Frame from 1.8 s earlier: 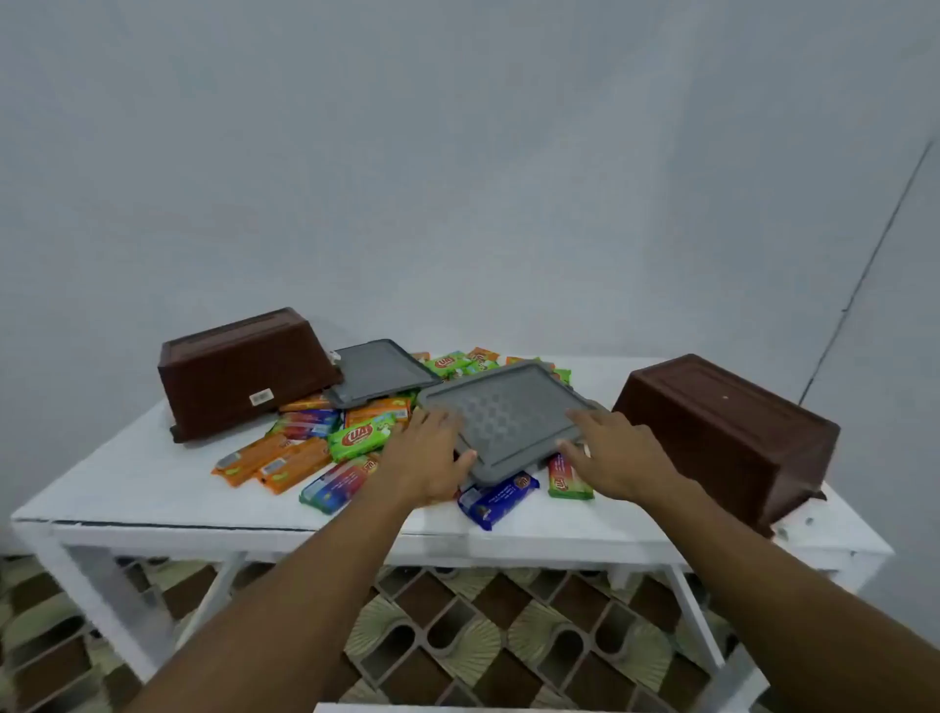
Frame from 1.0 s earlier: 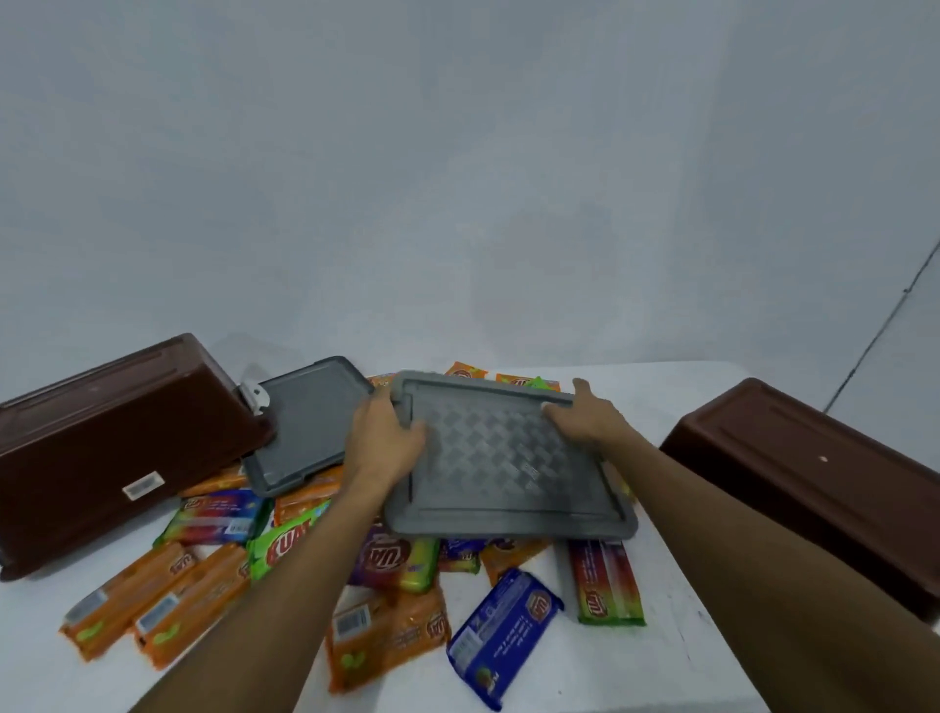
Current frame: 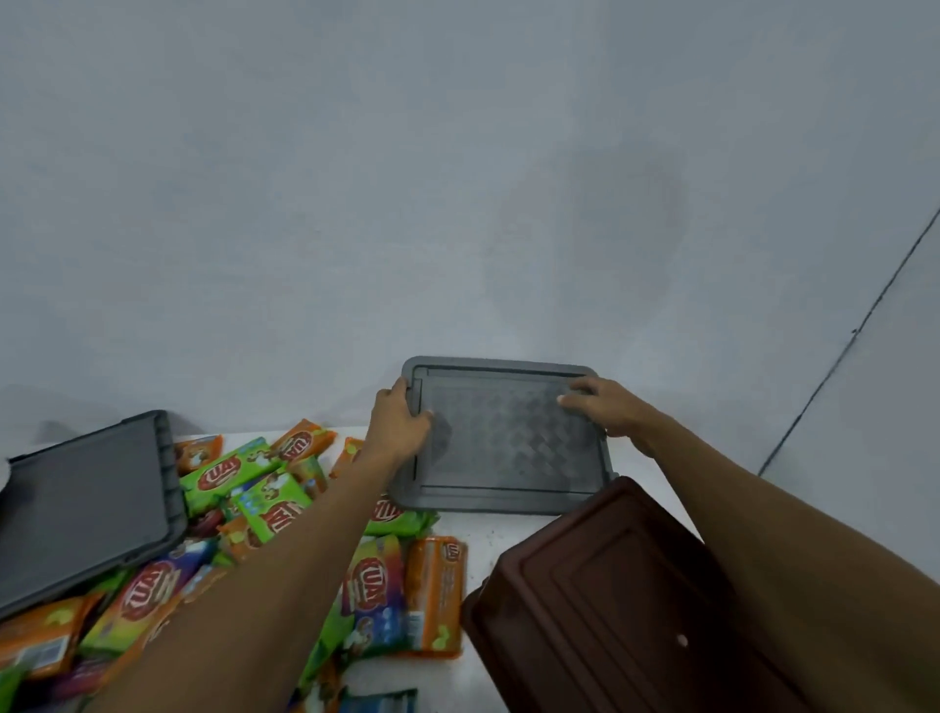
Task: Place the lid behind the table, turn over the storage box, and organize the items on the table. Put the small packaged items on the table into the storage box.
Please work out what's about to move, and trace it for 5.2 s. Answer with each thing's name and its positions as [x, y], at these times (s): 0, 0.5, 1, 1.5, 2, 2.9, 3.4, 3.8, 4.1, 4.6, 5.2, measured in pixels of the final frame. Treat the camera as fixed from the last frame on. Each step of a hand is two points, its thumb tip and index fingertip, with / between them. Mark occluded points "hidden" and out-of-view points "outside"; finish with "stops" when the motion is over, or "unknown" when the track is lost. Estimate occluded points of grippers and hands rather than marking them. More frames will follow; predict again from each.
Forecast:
gray plastic lid with checker pattern: [504, 437] [529, 455] [526, 432] stops
brown storage box: [624, 617] [624, 617] outside outside outside [616, 686] outside [645, 711] stops
blue packet: outside outside outside outside outside outside outside outside outside [98, 689] [532, 606]
green packet: [329, 635] [329, 635] [329, 635] [329, 635] [329, 635] [329, 635] [329, 635] [329, 635] [274, 644] [295, 629] [670, 644]
left hand: [428, 410]/[417, 388] [482, 438]/[482, 444] [546, 533]/[548, 544] outside [373, 677]/outside [507, 678]/[437, 575] outside/[422, 615] outside/[227, 685] outside/[200, 637] [110, 644]/[130, 647] [567, 575]/[562, 555]
right hand: [558, 396]/[571, 384] [552, 424]/[550, 429] [610, 499]/[605, 478] outside outside [769, 704]/[796, 630] [720, 699]/[729, 608] [338, 693]/[336, 628] [258, 656]/[267, 604] [242, 637]/[287, 563] [674, 656]/[642, 620]

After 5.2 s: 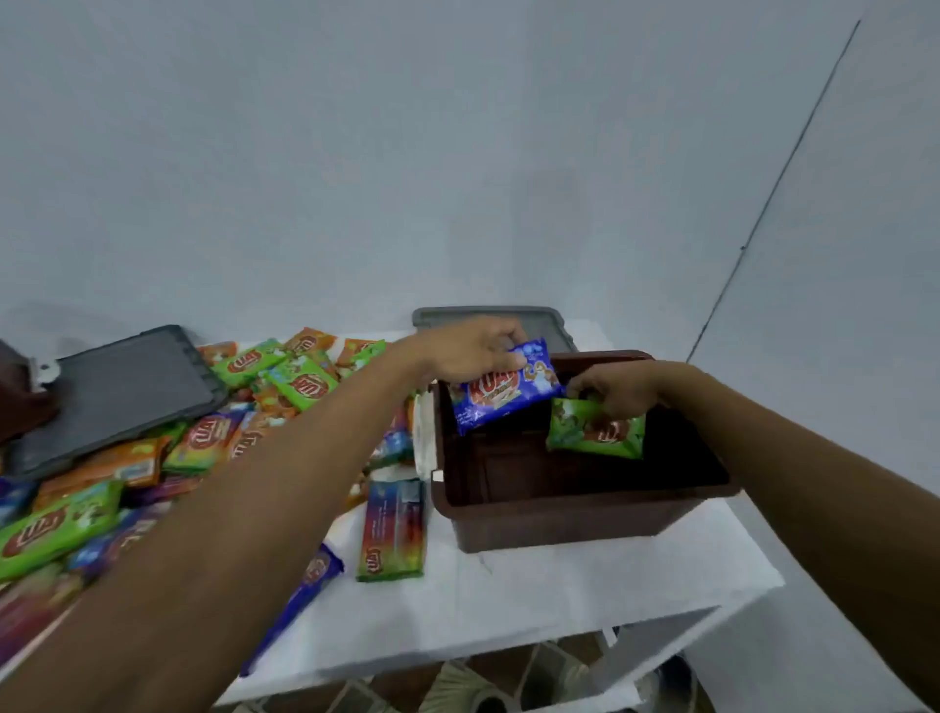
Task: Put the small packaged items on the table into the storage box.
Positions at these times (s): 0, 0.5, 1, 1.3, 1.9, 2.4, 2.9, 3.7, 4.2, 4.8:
blue packet: [504, 388] [504, 452] stops
green packet: [595, 429] [588, 448] [590, 444] [580, 445] stops
rainbow packet: [117, 541] [117, 541] [117, 541] [117, 541] [147, 564] [164, 491] [250, 425] [506, 495] stops
orange packet: hidden hidden hidden hidden [312, 502] [311, 487] [410, 404] [603, 486] stops
left hand: [526, 360]/[522, 356] [511, 434]/[519, 429] [504, 445]/[510, 418] [485, 397]/[486, 379] [203, 569]/[237, 501] [189, 511]/[176, 483] [281, 391]/[289, 400] [532, 483]/[535, 483] [529, 474]/[530, 479] [500, 391]/[505, 393]
right hand: [596, 428]/[576, 415] [586, 440]/[564, 425] [586, 456]/[565, 420] [546, 408]/[532, 390] [318, 507]/[306, 480] [308, 498]/[295, 470] [378, 402]/[381, 396] [603, 471]/[582, 475] [590, 470]/[581, 475] [543, 393]/[530, 399]

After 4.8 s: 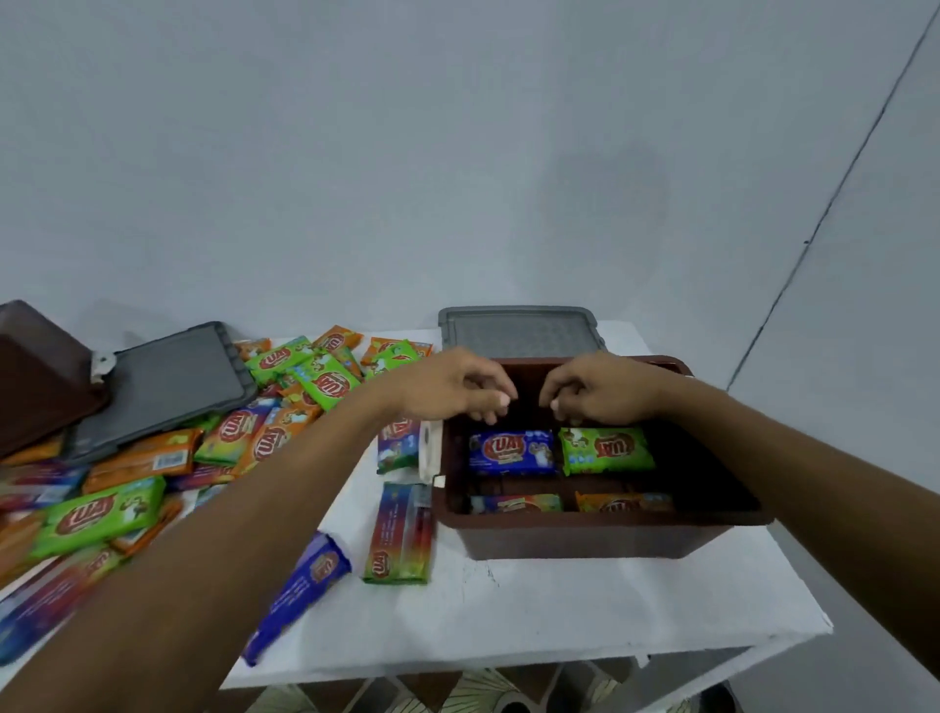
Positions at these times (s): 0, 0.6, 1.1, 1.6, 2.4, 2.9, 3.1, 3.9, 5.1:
green packet: [100, 515] [110, 513] [119, 512] [145, 482] [435, 385] [511, 452] [513, 453] [520, 437] [520, 437]
rainbow packet: [240, 511] [240, 511] [226, 508] [217, 486] [553, 392] [604, 437] [608, 436] [595, 440] [595, 440]
orange packet: [272, 438] [272, 438] [272, 438] [272, 438] [272, 438] [272, 438] [272, 438] [272, 438] [223, 430]
left hand: [506, 400]/[514, 401] [193, 516]/[199, 491] [122, 541]/[137, 470] [151, 507]/[159, 436] [446, 362]/[466, 336] [520, 439]/[529, 422] [535, 436]/[541, 411] [501, 406]/[500, 388] [241, 411]/[251, 405]
right hand: [555, 403]/[542, 408] [276, 501]/[282, 484] [219, 538]/[237, 477] [222, 486]/[250, 483] [557, 389]/[552, 382] [609, 423]/[590, 406] [612, 418]/[603, 402] [569, 402]/[557, 401] [313, 389]/[330, 367]

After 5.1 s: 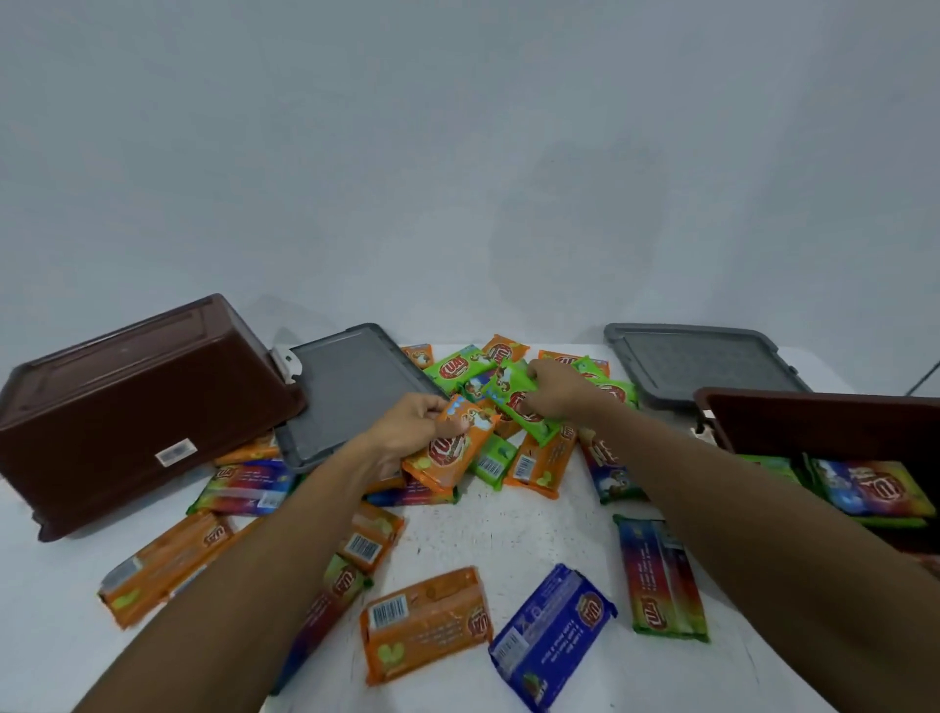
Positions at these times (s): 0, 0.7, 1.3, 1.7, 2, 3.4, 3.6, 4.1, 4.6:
orange packet: [449, 445] [736, 391] [792, 546] [785, 553] stops
green packet: [526, 403] [879, 416] [916, 555] [924, 563] stops
orange packet: [542, 459] [542, 459] [542, 459] [542, 459] [542, 459] [496, 440] [500, 432] [658, 396] [805, 466]
rainbow packet: [609, 468] [609, 468] [609, 468] [609, 468] hidden [599, 465] [595, 457] [806, 402] [904, 479]
left hand: [471, 427]/[467, 419] [764, 358]/[763, 361] [824, 533]/[809, 536] [805, 547]/[800, 537] [815, 508]/[814, 495] [510, 390]/[524, 424] [519, 385]/[522, 419] [670, 374]/[674, 375] [823, 458]/[818, 440]
right hand: [522, 406]/[529, 382] [862, 402]/[845, 397] [927, 542]/[877, 535] [931, 538]/[877, 537] [887, 495]/[845, 485] [586, 480]/[600, 442] [594, 465]/[597, 444] [807, 408]/[775, 391] [908, 479]/[865, 458]

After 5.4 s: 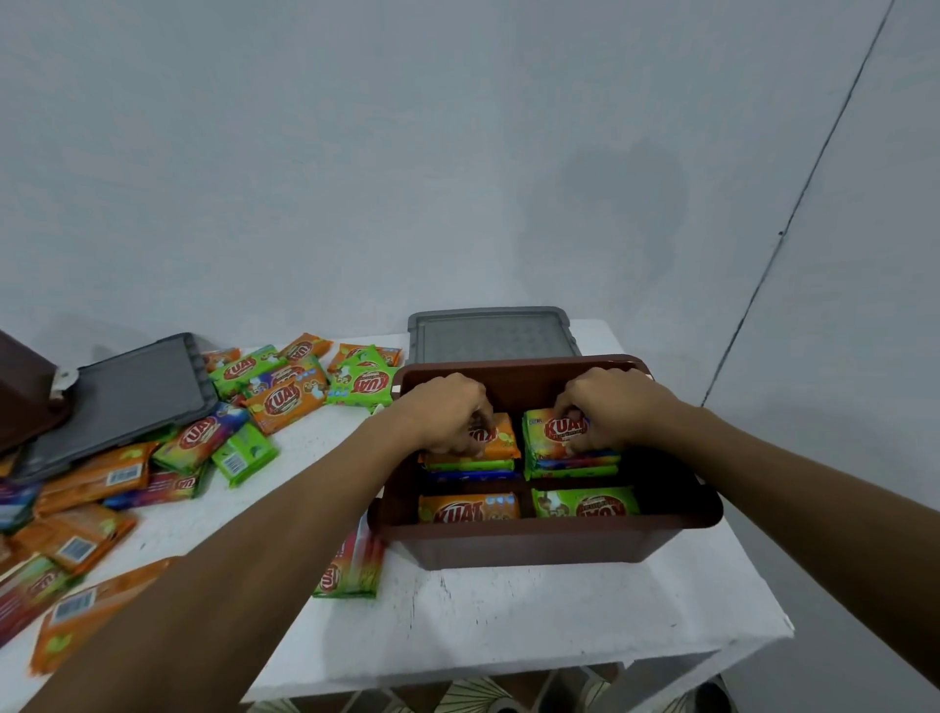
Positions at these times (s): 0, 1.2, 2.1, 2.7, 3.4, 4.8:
blue packet: hidden [220, 614] [167, 571] [187, 453] [480, 491] [456, 509]
rainbow packet: [351, 563] [351, 563] [355, 553] [331, 434] [591, 484] [585, 502]
left hand: [485, 452]/[495, 422] [239, 614]/[230, 576] [190, 563]/[202, 530] [200, 414]/[230, 436] [493, 484]/[501, 480] [287, 403]/[288, 398]
right hand: [559, 446]/[549, 409] [287, 491]/[283, 502] [301, 557]/[336, 502] [299, 420]/[308, 421] [572, 471]/[550, 460] [363, 358]/[356, 359]

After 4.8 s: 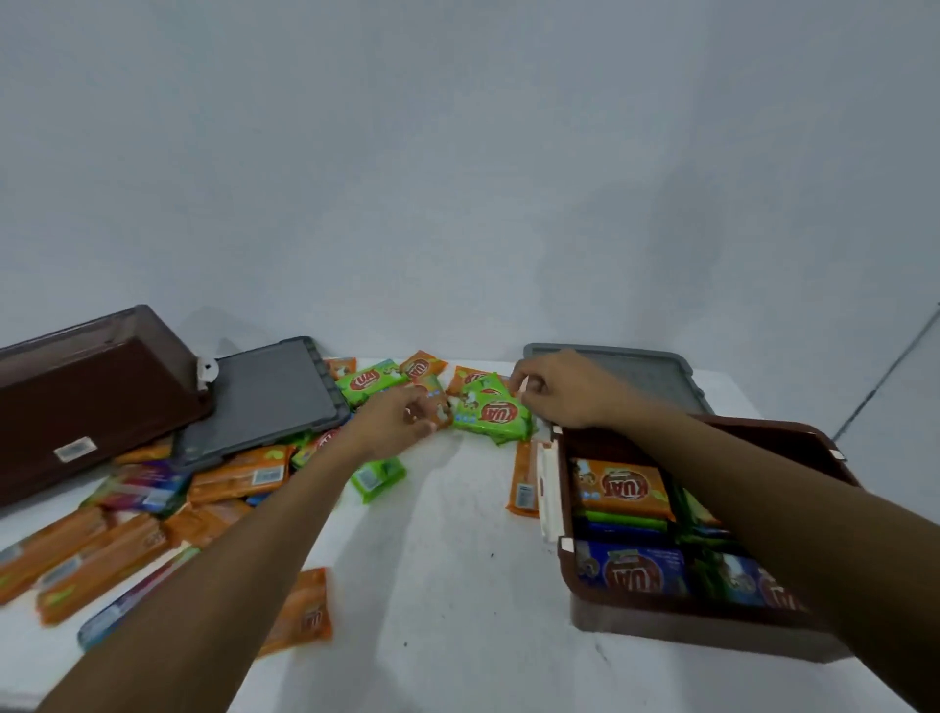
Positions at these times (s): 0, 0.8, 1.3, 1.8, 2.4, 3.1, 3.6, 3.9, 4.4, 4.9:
orange packet: [429, 410] [414, 420] [514, 394] [621, 475] [615, 488] [609, 483] [594, 484] stops
green packet: [492, 415] [480, 421] [642, 418] [745, 488] [737, 494] [718, 489] [703, 490] stops
rainbow packet: hidden hidden [417, 403] [417, 403] [417, 403] [417, 403] [417, 403] [417, 403] [409, 401] [462, 372]
green packet: [489, 387] [489, 387] [489, 387] [489, 387] [489, 387] [489, 387] [489, 387] [489, 387] [491, 403] [579, 371]
left hand: [430, 426]/[430, 421] [423, 400]/[417, 371] [537, 375]/[540, 366] [654, 466]/[663, 454] [659, 487]/[658, 458] [620, 495]/[630, 464] [516, 419]/[514, 408] [417, 399]/[418, 387] [416, 405]/[413, 378] [483, 348]/[479, 348]
right hand: [525, 393]/[512, 392] [472, 414]/[474, 400] [632, 405]/[617, 405] [739, 479]/[716, 463] [730, 484]/[712, 456] [717, 495]/[697, 461] [632, 435]/[624, 426] [521, 385]/[516, 381] [484, 407]/[502, 391] [561, 362]/[559, 365]

